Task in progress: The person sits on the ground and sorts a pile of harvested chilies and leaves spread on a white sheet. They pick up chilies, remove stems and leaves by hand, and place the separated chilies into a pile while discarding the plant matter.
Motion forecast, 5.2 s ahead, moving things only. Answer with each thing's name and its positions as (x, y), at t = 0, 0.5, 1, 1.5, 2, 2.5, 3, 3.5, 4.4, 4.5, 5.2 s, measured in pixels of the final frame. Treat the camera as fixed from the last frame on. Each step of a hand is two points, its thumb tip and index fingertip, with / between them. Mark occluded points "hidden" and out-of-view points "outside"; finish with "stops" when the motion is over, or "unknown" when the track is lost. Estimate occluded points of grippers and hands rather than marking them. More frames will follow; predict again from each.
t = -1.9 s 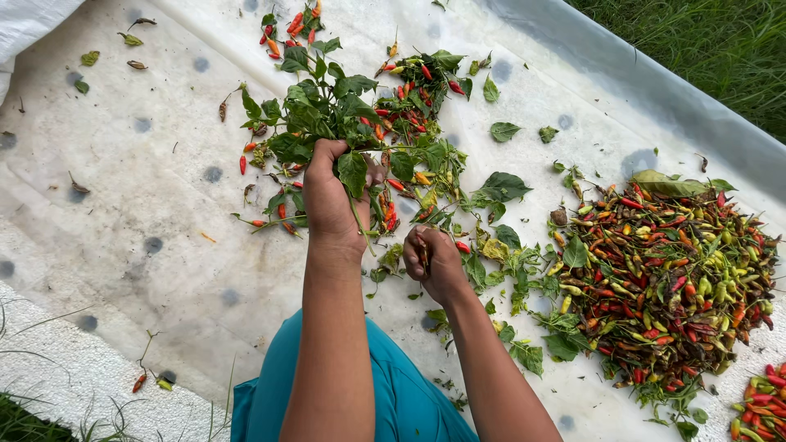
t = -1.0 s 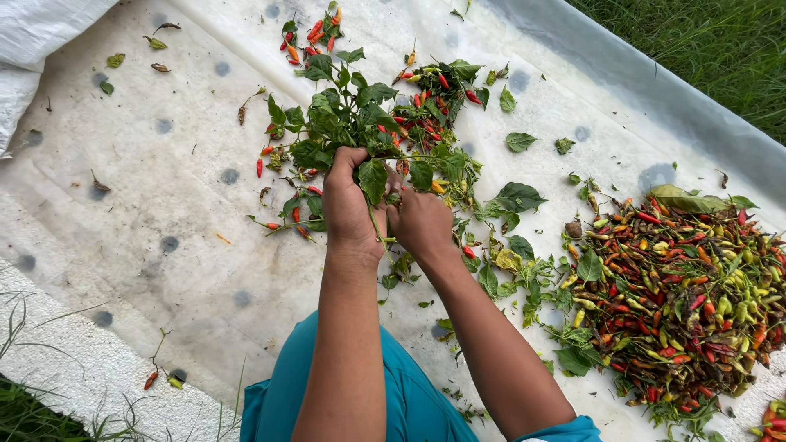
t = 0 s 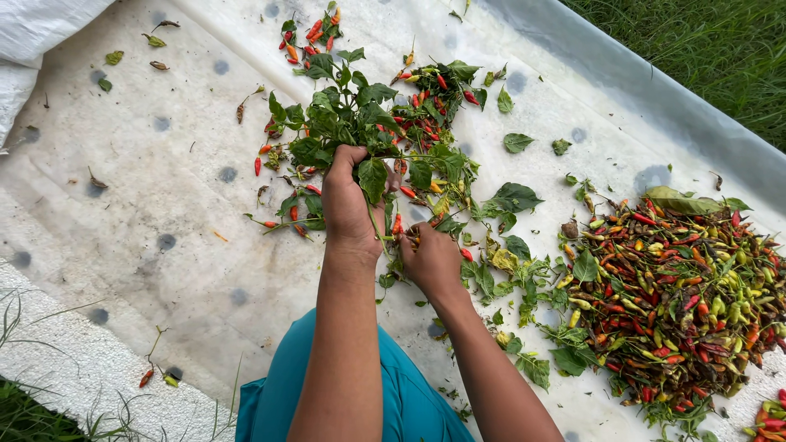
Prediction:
bunch of leafy chili stems: (346, 125) (346, 125) (352, 125) (431, 133) (546, 237) (496, 176) (376, 136) (361, 129) (329, 132) (334, 131) (342, 131)
handful of withered brown chilies: (413, 239) (432, 259) (451, 269) (471, 279) (585, 322) hidden hidden hidden hidden hidden hidden
small red chili: hidden hidden hidden hidden hidden hidden hidden hidden (408, 250) (421, 252) (428, 275)
left hand: (372, 150)/(369, 154) (372, 148)/(371, 154) (375, 152)/(376, 157) (433, 166)/(442, 168) (529, 257)/(520, 255) (484, 206)/(493, 205) (382, 157)/(391, 154) (374, 156)/(385, 150) (347, 159)/(358, 148) (351, 157)/(360, 146) (360, 158)/(370, 149)
right hand: (404, 239)/(412, 237) (425, 241)/(415, 238) (381, 262)/(390, 255) (472, 249)/(461, 256) (589, 299)/(581, 297) (756, 283)/(764, 277) (729, 273)/(770, 250) (463, 257)/(466, 250) (406, 259)/(409, 256) (427, 261)/(416, 263) (438, 234)/(438, 228)

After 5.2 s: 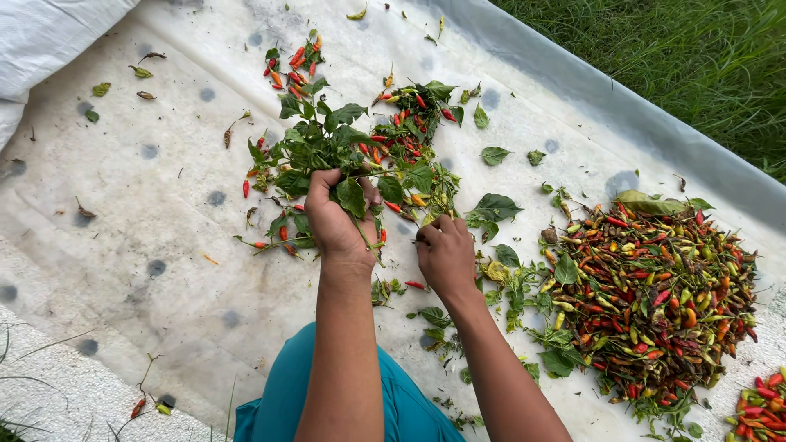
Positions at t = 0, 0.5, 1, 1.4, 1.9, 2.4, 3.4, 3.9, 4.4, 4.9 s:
handful of pale green and brown chilies: hidden hidden hidden hidden hidden hidden (420, 223) (430, 233) (440, 242) (450, 251)
right hand: (422, 244)/(421, 238) (406, 204)/(406, 189) (421, 215)/(413, 212) (437, 220)/(432, 221) (377, 190)/(391, 189) (425, 182)/(422, 201) (422, 216)/(421, 211) (372, 202)/(379, 214) (386, 241)/(390, 239) (447, 236)/(443, 229)

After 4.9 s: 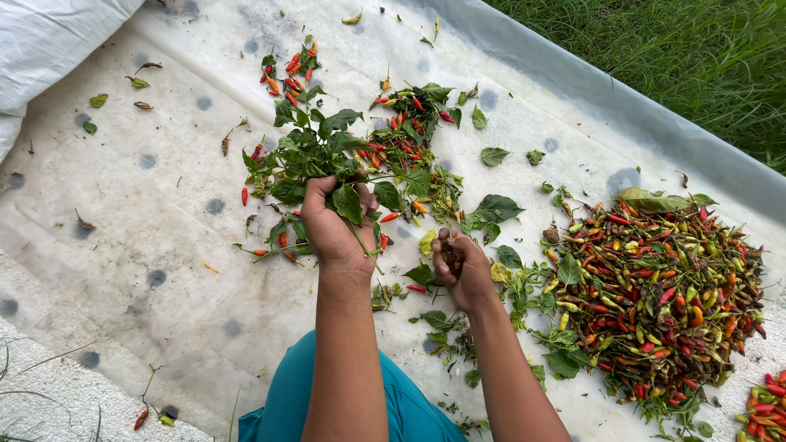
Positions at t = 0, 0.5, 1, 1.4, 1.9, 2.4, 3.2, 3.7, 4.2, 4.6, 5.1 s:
bunch of leafy chili stems: (318, 157) (311, 158) (439, 186) (551, 248) (529, 226) (559, 246) (547, 240) (525, 228) (550, 241) (538, 233) (545, 243)
handful of pale green and brown chilies: (452, 257) (473, 226) (517, 267) (558, 317) (551, 299) (568, 315) (560, 322) (554, 327) hidden hidden hidden
left hand: (336, 184)/(345, 174) (332, 184)/(338, 175) (442, 212)/(451, 205) (545, 266)/(549, 287) (536, 249)/(537, 262) (564, 275)/(561, 289) (548, 267)/(549, 282) (544, 251)/(530, 259) (560, 273)/(549, 278) (540, 259)/(536, 274) (549, 276)/(546, 278)
right hand: (449, 242)/(444, 235) (454, 223)/(452, 227) (527, 274)/(525, 280) (555, 326)/(565, 337) (550, 312)/(546, 320) (568, 295)/(558, 306) (555, 309)/(536, 304) (526, 307)/(524, 305) (533, 306)/(531, 323) (538, 307)/(533, 318) (528, 310)/(514, 319)

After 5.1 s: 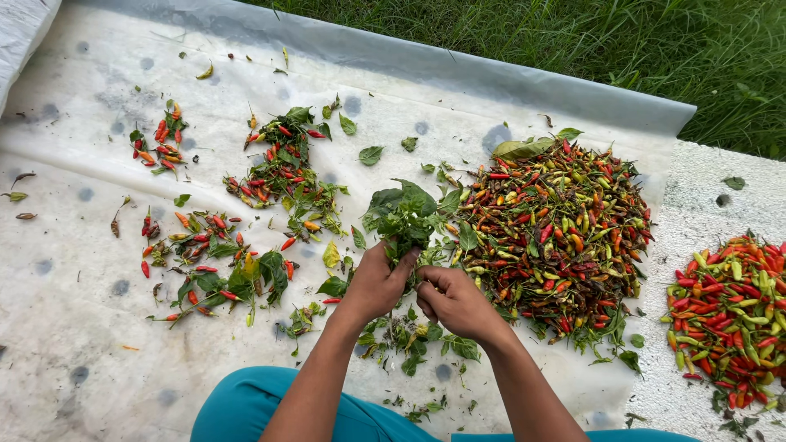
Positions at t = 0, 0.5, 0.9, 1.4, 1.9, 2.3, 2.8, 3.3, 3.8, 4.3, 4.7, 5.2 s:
bunch of leafy chili stems: (405, 220) (415, 221) (368, 204) (388, 218) (382, 213) (349, 205) (409, 222) (452, 234) (390, 266) (398, 266) (389, 283) (382, 346)
handful of pale green and brown chilies: hidden hidden (475, 264) (553, 233) hidden hidden hidden hidden hidden hidden hidden hidden
small leafy chili sprig: hidden hidden hidden hidden hidden hidden hidden hidden hidden (203, 252) (296, 253) (374, 260)
left hand: (415, 249)/(420, 250) (415, 251)/(425, 243) (374, 224)/(381, 234) (384, 239)/(401, 246) (375, 241)/(393, 248) (343, 226)/(365, 224) (411, 241)/(426, 253) (435, 285)/(427, 252) (199, 305)/(188, 291) (188, 266)/(190, 257) (272, 253)/(284, 247) (357, 246)/(368, 238)
right hand: (420, 284)/(409, 296) (427, 284)/(407, 292) (481, 231)/(454, 234) (580, 210)/(553, 197) (563, 207)/(585, 187) (486, 227)/(484, 209) (422, 275)/(435, 238) (443, 233)/(438, 241) (403, 287)/(408, 262) (414, 278)/(416, 255) (398, 300)/(402, 267) (403, 329)/(386, 283)

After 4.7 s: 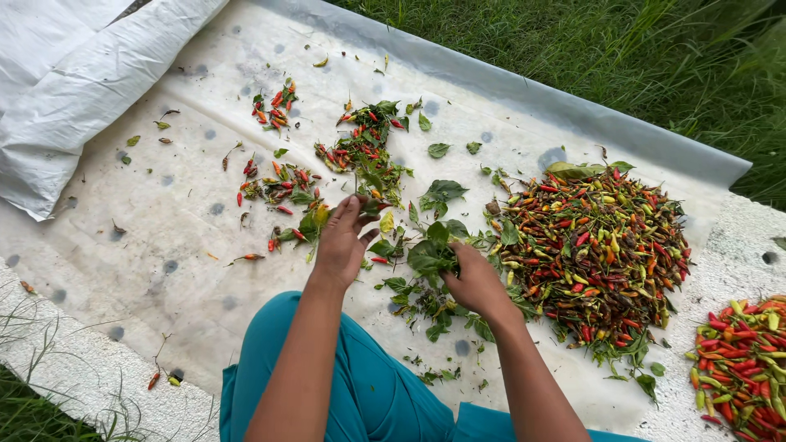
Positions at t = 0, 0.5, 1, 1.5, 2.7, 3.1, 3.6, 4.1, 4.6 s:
bunch of leafy chili stems: (437, 255) (421, 306) (421, 306) (421, 306) (421, 306) (421, 306) (428, 312) (426, 318) (426, 318)
small leafy chili sprig: (371, 206) (432, 228) (456, 228) (453, 229) (439, 221) hidden hidden hidden hidden
left hand: (353, 201)/(363, 199) (422, 212)/(431, 210) (440, 236)/(446, 231) (440, 237)/(445, 230) (429, 233)/(441, 227) (430, 242)/(438, 238) (444, 352)/(461, 300) (413, 314)/(413, 309) (430, 256)/(425, 264)
right hand: (442, 272)/(450, 247) (445, 290)/(437, 251) (443, 249)/(443, 247) (443, 249)/(439, 256) (453, 239)/(453, 228) (544, 219)/(547, 212) (612, 235)/(613, 227) (422, 270)/(419, 265) (439, 255)/(437, 259)

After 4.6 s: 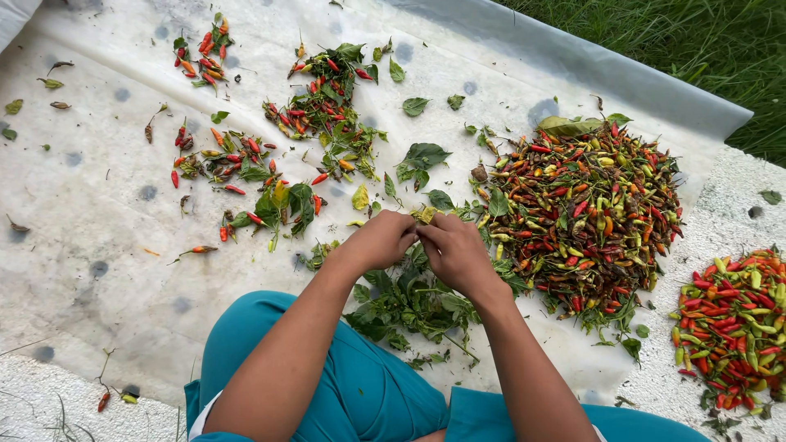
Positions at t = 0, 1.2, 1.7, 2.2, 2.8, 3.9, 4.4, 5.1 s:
small red chili: (356, 242) (356, 242) (392, 246) (427, 250) (448, 243) (444, 244) (445, 241) (451, 238)
plump red chili: hidden (429, 239) (428, 243) (422, 248) (444, 243) (439, 242) (442, 240) (447, 236)
red-orange chili: (319, 178) (323, 179) (324, 181) (324, 181) (324, 181) (314, 165) (299, 174) (299, 174)
left hand: (412, 236)/(407, 245) (354, 214)/(337, 190) (360, 239)/(358, 237) (405, 216)/(408, 220) (368, 230)/(368, 225) (317, 174)/(303, 164) (316, 207)/(315, 205) (202, 230)/(203, 227)
right hand: (422, 235)/(421, 239) (435, 227)/(426, 214) (434, 231)/(426, 217) (429, 220)/(408, 225) (439, 224)/(433, 220) (450, 215)/(437, 220) (451, 215)/(438, 217) (456, 212)/(445, 214)

